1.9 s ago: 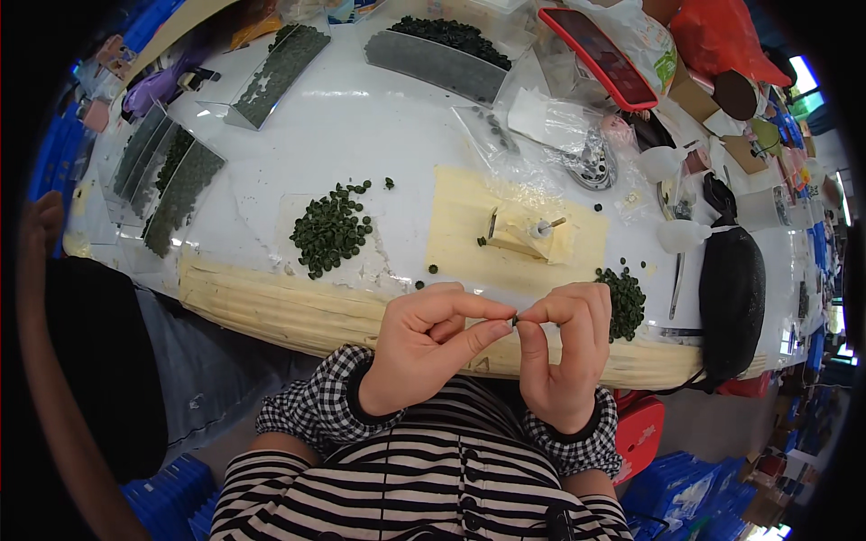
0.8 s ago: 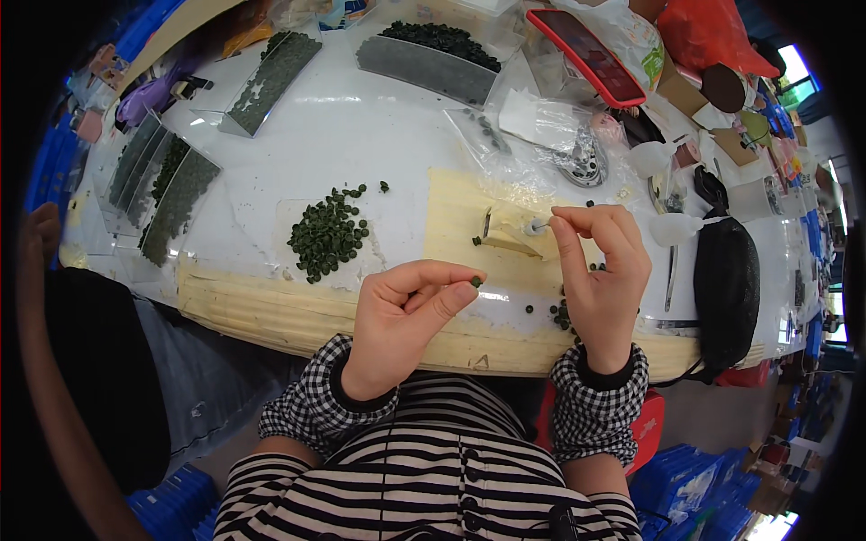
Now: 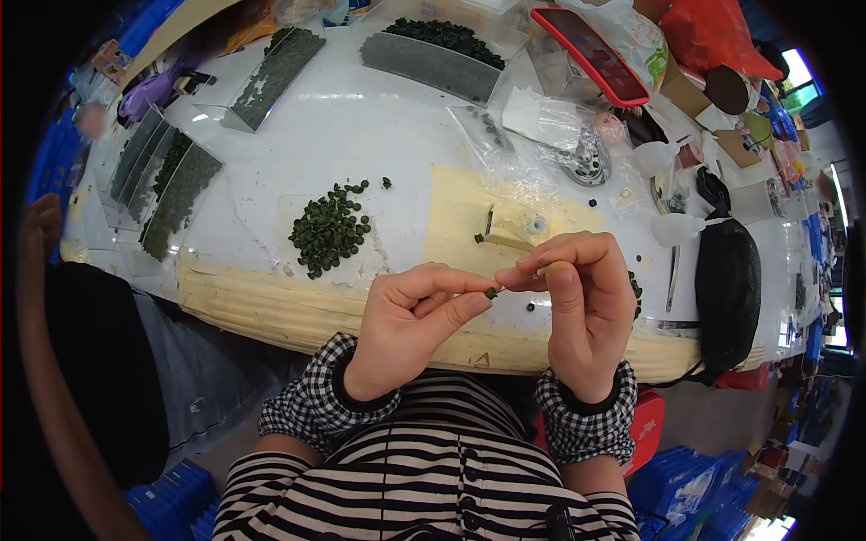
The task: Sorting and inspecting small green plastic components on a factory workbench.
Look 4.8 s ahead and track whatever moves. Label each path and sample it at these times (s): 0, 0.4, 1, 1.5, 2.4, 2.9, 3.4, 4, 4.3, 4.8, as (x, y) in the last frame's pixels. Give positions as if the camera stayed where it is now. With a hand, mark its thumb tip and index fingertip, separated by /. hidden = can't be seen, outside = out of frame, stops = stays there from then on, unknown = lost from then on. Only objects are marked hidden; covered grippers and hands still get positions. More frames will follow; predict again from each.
small green plastic button piece: (491, 292) (484, 291) (473, 285) (492, 298) stops
small green plastic cap: (530, 307) (530, 307) (530, 307) (538, 307) (519, 299) (506, 296) (499, 293) stops
glue applicator needle with brown handle: (533, 276) (570, 229) (551, 217) stops
left hand: (481, 303)/(490, 284) (476, 301)/(484, 282) (466, 297)/(474, 275) (481, 313)/(489, 287) stops
right hand: (558, 264)/(543, 260) (588, 228)/(589, 226) (552, 306)/(559, 297) (542, 313)/(551, 307) (513, 313)/(521, 299) (508, 308)/(515, 294) (504, 310)/(510, 291) (502, 322)/(501, 293) stops

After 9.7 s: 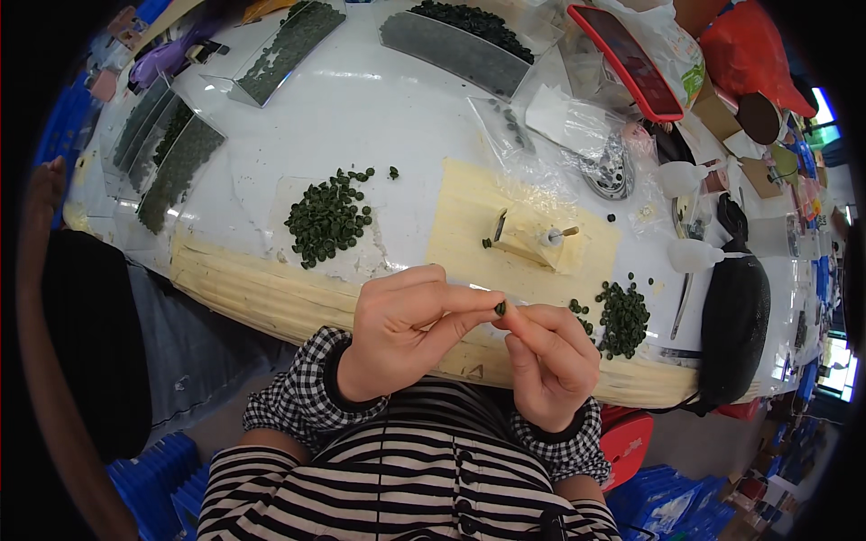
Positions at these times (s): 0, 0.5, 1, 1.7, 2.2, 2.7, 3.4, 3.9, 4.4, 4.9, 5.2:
small green plastic button piece: (499, 308) (498, 308) (498, 309) (500, 314) (490, 324) (485, 328) (498, 313) (506, 303) (510, 296) stops
small green plastic cap: (502, 308) (501, 308) (500, 309) (504, 314) (490, 323) (485, 327) (502, 312) (508, 301) stops
left hand: (483, 312)/(498, 294) (485, 314)/(495, 294) (478, 315)/(495, 293) (487, 321)/(501, 296) (483, 324)/(487, 311) (478, 327)/(485, 310) (486, 321)/(505, 285) (488, 323)/(502, 283) (481, 323)/(510, 278) stops

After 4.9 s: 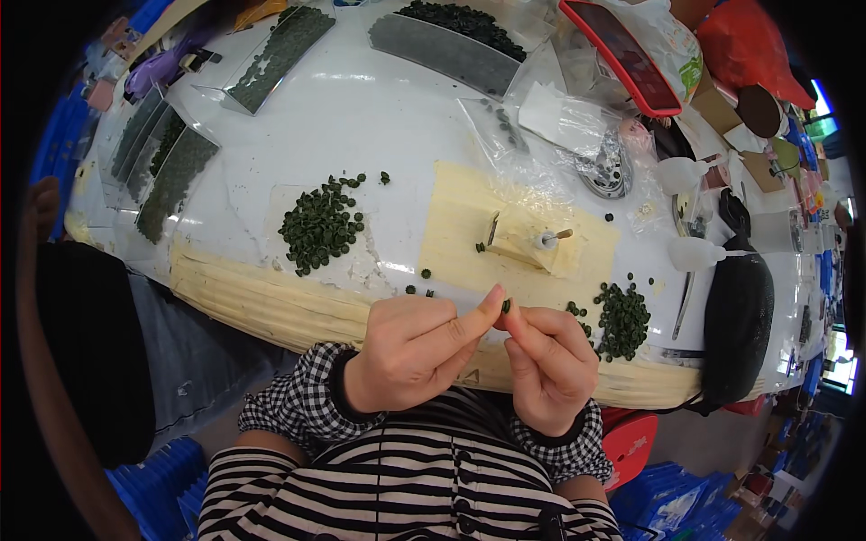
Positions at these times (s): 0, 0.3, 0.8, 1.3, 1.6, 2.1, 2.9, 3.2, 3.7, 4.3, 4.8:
left hand: (474, 330)/(506, 287) (483, 326)/(505, 285) (478, 322)/(502, 280) (480, 319)/(501, 277) (477, 319)/(497, 278) (476, 316)/(495, 282) (477, 318)/(484, 289) (476, 317)/(484, 288) (477, 315)/(492, 283) (475, 319)/(487, 289) (463, 324)/(489, 294)

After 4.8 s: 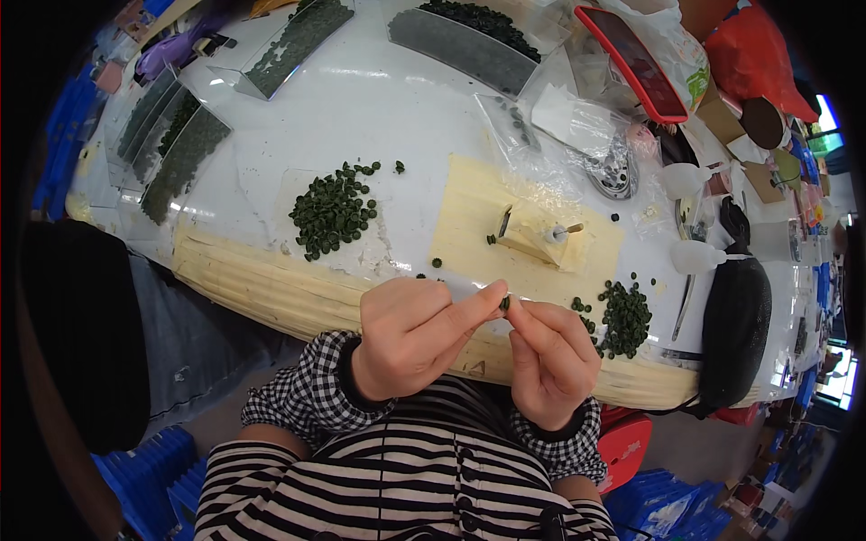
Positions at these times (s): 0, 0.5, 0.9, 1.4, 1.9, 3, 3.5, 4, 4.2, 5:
small green plastic button piece: (503, 303) (502, 300) (502, 311) (497, 315) (435, 286) hidden hidden hidden hidden hidden
small green plastic cap: (506, 303) (505, 300) (505, 310) (497, 313) (435, 285) hidden hidden hidden hidden hidden
small green plastic button piece: hidden hidden hidden hidden hidden hidden (451, 305) (496, 338) (515, 351) (532, 351)
small green plastic cap: hidden hidden hidden hidden hidden (563, 323) (534, 322) stops
left hand: (472, 314)/(500, 283) (467, 314)/(498, 280) (490, 317)/(503, 283) (487, 316)/(494, 299) (429, 301)/(430, 279) (375, 261)/(426, 264) (429, 292)/(459, 286) (484, 354)/(498, 348) (502, 357)/(523, 335) (510, 360)/(530, 338)
right hand: (511, 325)/(512, 298) (510, 324)/(509, 296) (516, 323)/(515, 298) (518, 323)/(519, 298) (522, 320)/(523, 297) (573, 329)/(581, 320) (544, 330)/(552, 324) (548, 337)/(556, 326) (544, 352)/(554, 343) (537, 356)/(547, 350)

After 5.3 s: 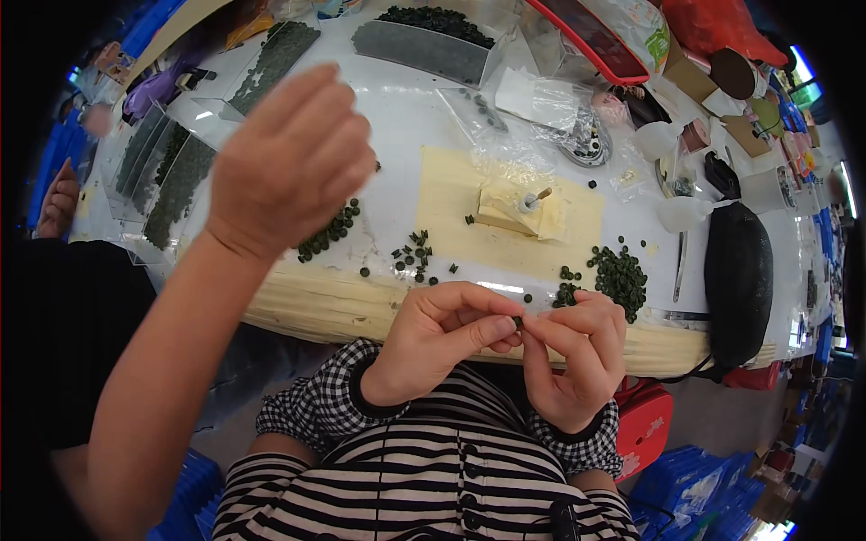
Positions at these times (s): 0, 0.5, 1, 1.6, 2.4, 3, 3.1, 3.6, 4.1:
glue applicator needle with brown handle: (543, 193) (543, 193) (543, 193) (600, 209) (519, 267) (537, 195) stops
small green plastic button piece: (518, 322) (517, 328) (485, 300) (471, 269) (472, 275) (473, 280) (470, 278) (466, 275) (486, 292)
small green plastic cap: (528, 298) (528, 298) (528, 298) (528, 298) (528, 298) (528, 298) (528, 298) (522, 302) (513, 287)
left hand: (500, 327)/(518, 307) (499, 335)/(515, 315) (474, 304)/(489, 288) (450, 272)/(473, 261) unknown
right hand: (530, 328)/(533, 319) (524, 326)/(533, 322) (559, 275)/(570, 251) (593, 211)/(602, 207) (537, 258)/(532, 252) (547, 193)/(560, 185) (553, 207)/(562, 191) (533, 312)/(535, 299) (511, 301)/(513, 285)

